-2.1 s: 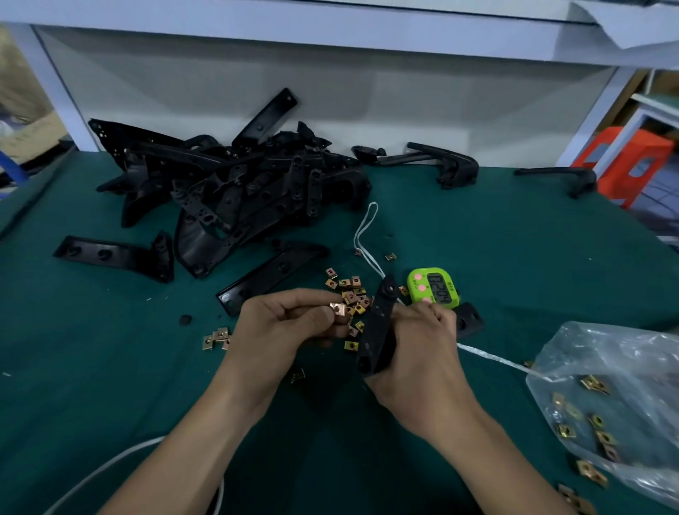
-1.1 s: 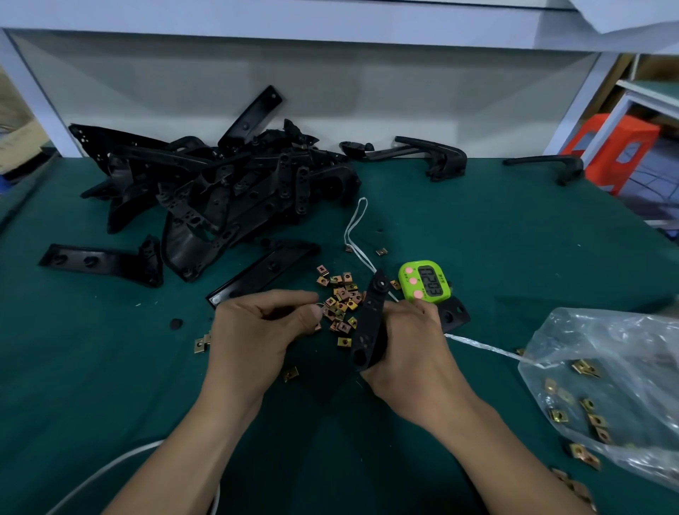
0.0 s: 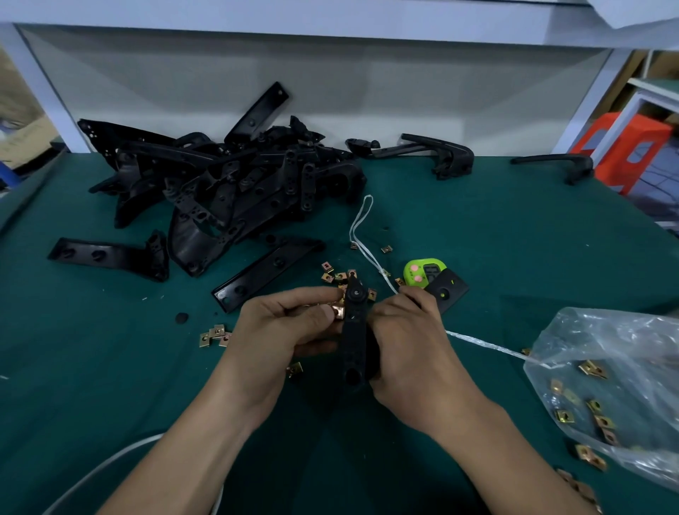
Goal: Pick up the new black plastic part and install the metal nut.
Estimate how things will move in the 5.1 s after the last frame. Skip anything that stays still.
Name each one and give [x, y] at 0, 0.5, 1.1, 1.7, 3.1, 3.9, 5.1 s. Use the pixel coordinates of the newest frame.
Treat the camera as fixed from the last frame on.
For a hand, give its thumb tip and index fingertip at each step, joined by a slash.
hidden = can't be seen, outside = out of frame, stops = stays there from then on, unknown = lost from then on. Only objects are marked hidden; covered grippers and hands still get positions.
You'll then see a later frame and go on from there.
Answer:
black plastic bracket: [356, 336] [355, 339] [352, 346] [354, 358] [404, 304] [390, 319] [377, 325]
brass clip nut: [337, 312] [338, 315] [333, 327] [336, 344] [405, 282] [387, 296] [372, 311]
left hand: [330, 311]/[341, 295] [330, 314]/[339, 305] [329, 334]/[339, 304] [332, 354]/[344, 307] [343, 312]/[350, 326] [371, 340]/[381, 328] [366, 346]/[376, 331]
right hand: [370, 375]/[367, 355] [383, 379]/[376, 357] [385, 371]/[375, 362] [381, 381]/[374, 376] [423, 344]/[414, 333] [416, 355]/[405, 338] [415, 355]/[398, 347]

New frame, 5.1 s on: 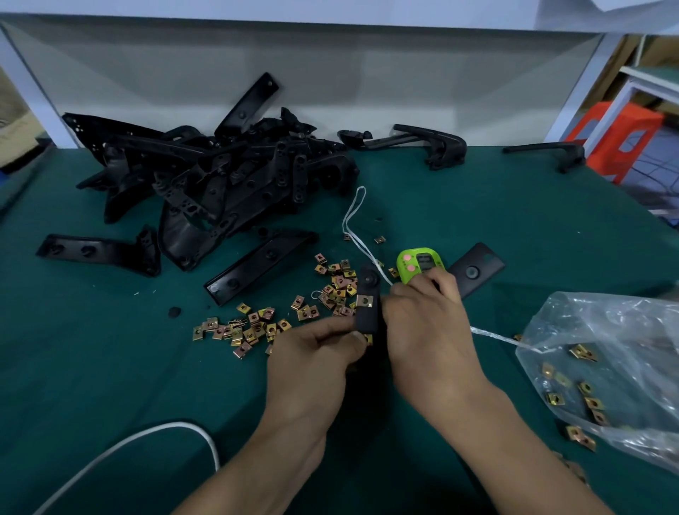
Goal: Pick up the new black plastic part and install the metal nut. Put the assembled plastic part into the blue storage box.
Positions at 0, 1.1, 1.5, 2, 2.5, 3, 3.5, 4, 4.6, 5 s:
black plastic bracket: [370, 314] [375, 304] [586, 290] outside hidden hidden hidden hidden hidden hidden
black plastic bracket: hidden hidden hidden hidden hidden hidden hidden [288, 173] [356, 176] [363, 321]
brass clip nut: [365, 301] [377, 285] [571, 219] hidden hidden hidden hidden hidden hidden hidden
brass clip nut: [367, 340] [357, 323] [522, 244] hidden hidden hidden hidden hidden hidden hidden
left hand: [359, 335]/[369, 319] [379, 335]/[405, 263] [563, 261]/[611, 226] outside outside [458, 254]/[490, 251] [337, 300]/[334, 288] [325, 293]/[314, 282] [300, 256]/[301, 249] [329, 270]/[334, 270]
right hand: [409, 343]/[391, 335] [403, 349]/[400, 337] [674, 338]/[659, 300] outside outside [582, 281]/[561, 281] [365, 227]/[357, 212] [279, 180]/[288, 169] [391, 190]/[395, 174] [351, 302]/[354, 278]

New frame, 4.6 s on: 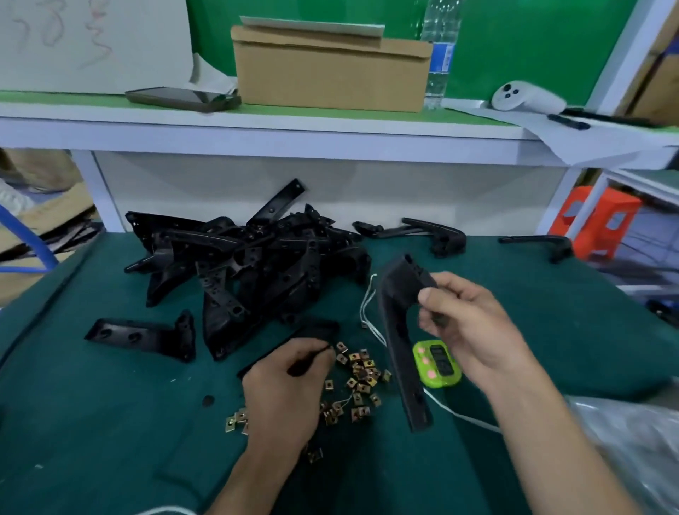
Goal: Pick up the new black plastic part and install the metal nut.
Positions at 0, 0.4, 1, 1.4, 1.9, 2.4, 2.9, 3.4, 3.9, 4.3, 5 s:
black plastic bracket: [397, 319] [399, 434] [383, 401] [410, 416] [410, 416] [410, 416] [410, 416] [401, 396] [383, 412] [385, 401] [371, 417]
left hand: [330, 352]/[333, 349] [356, 366]/[362, 369] [352, 371]/[351, 363] [359, 394]/[369, 371] [357, 386]/[373, 363] [362, 396]/[367, 380] [343, 362]/[352, 370] [344, 359]/[356, 369] [344, 378]/[350, 364] [352, 380]/[358, 369] [354, 397]/[358, 391]
right hand: [413, 304]/[416, 291] [376, 399]/[378, 375] [347, 420]/[378, 395] [369, 388]/[365, 385] [373, 385]/[371, 379] [374, 395]/[367, 385] [385, 383]/[380, 373] [368, 392]/[401, 397] [345, 430]/[383, 395] [380, 428]/[379, 413] [405, 440]/[389, 430]

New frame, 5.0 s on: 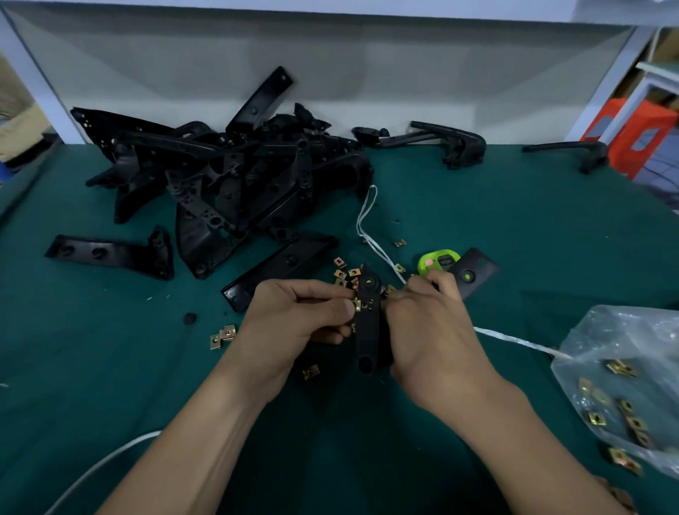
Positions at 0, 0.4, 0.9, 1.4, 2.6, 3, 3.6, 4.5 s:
black plastic bracket: [370, 324] [360, 334] [412, 287] [420, 282] [411, 294] [417, 289] [413, 311] [401, 319]
brass clip nut: [358, 305] [361, 314] [412, 270] [424, 265] [402, 275] [407, 271] [388, 292] [376, 300]
brass clip nut: hidden hidden hidden hidden hidden [370, 298] [381, 333] [369, 345]
left hand: [351, 310]/[355, 303] [358, 315]/[362, 280] [362, 329]/[361, 313] [383, 330]/[386, 307] [342, 291]/[371, 272] [365, 298]/[373, 290] [380, 330]/[382, 304] [375, 334]/[380, 283]
right hand: [408, 354]/[391, 344] [400, 348]/[387, 348] [429, 332]/[429, 320] [430, 324]/[434, 317] [415, 333]/[411, 325] [427, 330]/[414, 320] [421, 330]/[408, 325] [417, 336]/[403, 331]

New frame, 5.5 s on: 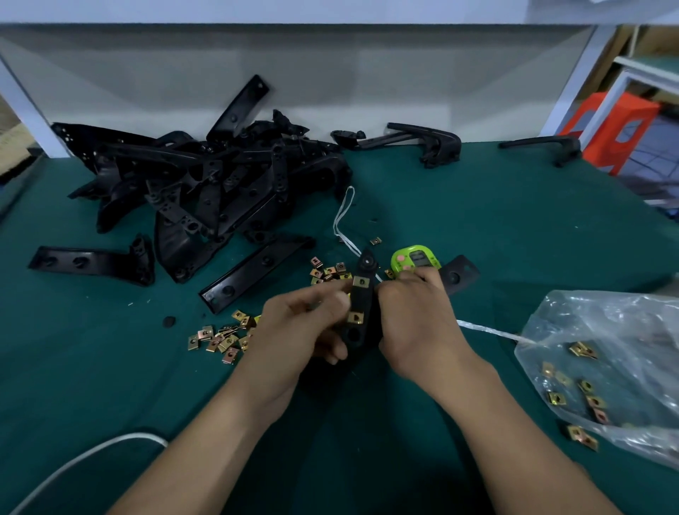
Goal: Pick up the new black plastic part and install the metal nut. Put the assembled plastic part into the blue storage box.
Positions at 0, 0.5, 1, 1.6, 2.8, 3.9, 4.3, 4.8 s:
black plastic bracket: [363, 303] [412, 262] outside outside hidden hidden hidden hidden
black plastic bracket: [330, 172] [330, 172] [330, 172] hidden [314, 177] [391, 286] [393, 309] [408, 281]
brass clip nut: [361, 281] [407, 236] outside hidden hidden hidden hidden hidden
brass clip nut: [355, 317] [398, 276] hidden hidden hidden hidden hidden hidden
left hand: [348, 299]/[359, 287] [397, 266]/[406, 243] outside outside [317, 290]/[316, 257] [346, 331]/[348, 324] [315, 332]/[333, 312] [329, 327]/[335, 310]
right hand: [391, 328]/[384, 323] [439, 289]/[444, 287] outside outside [326, 189]/[326, 155] [364, 247]/[371, 259] [384, 291]/[384, 271] [380, 273]/[382, 265]

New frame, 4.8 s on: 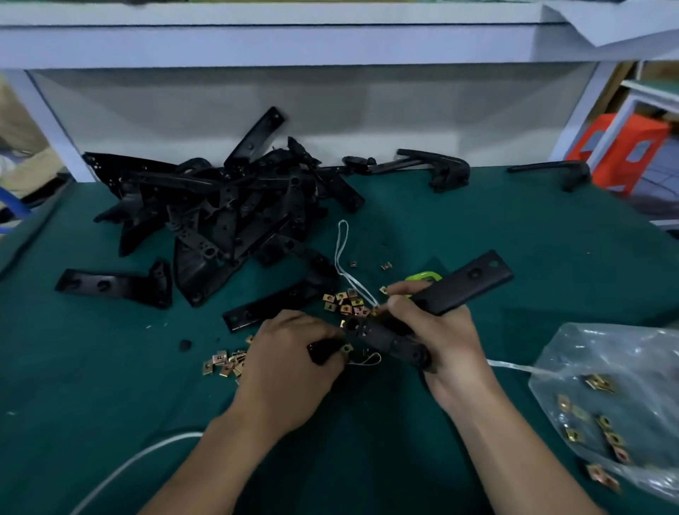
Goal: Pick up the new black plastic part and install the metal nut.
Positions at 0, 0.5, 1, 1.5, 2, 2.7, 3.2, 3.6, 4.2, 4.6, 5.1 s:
black plastic bracket: [419, 308] [417, 307] [430, 308] [419, 307] [417, 306] [414, 307] [415, 305] [411, 307] [409, 314] [445, 301] [449, 302]
brass clip nut: hidden hidden [345, 325] [350, 326] [364, 336] [356, 337] [351, 333] [347, 327] [375, 312] [391, 303] [387, 306]
left hand: [340, 354]/[346, 336] [343, 341]/[352, 321] [339, 340]/[351, 337] [359, 338]/[350, 328] [366, 344]/[369, 335] [357, 341]/[363, 347] [350, 337]/[358, 344] [343, 330]/[351, 341] [354, 310]/[364, 352] [378, 365]/[392, 342] [359, 352]/[379, 345]
right hand: [391, 300]/[393, 293] [389, 297]/[407, 290] [392, 296]/[404, 292] [392, 299]/[395, 291] [395, 297]/[397, 288] [385, 297]/[395, 289] [381, 296]/[390, 291] [380, 297]/[387, 292] [377, 308]/[382, 304] [417, 287]/[423, 284] [413, 288]/[420, 284]

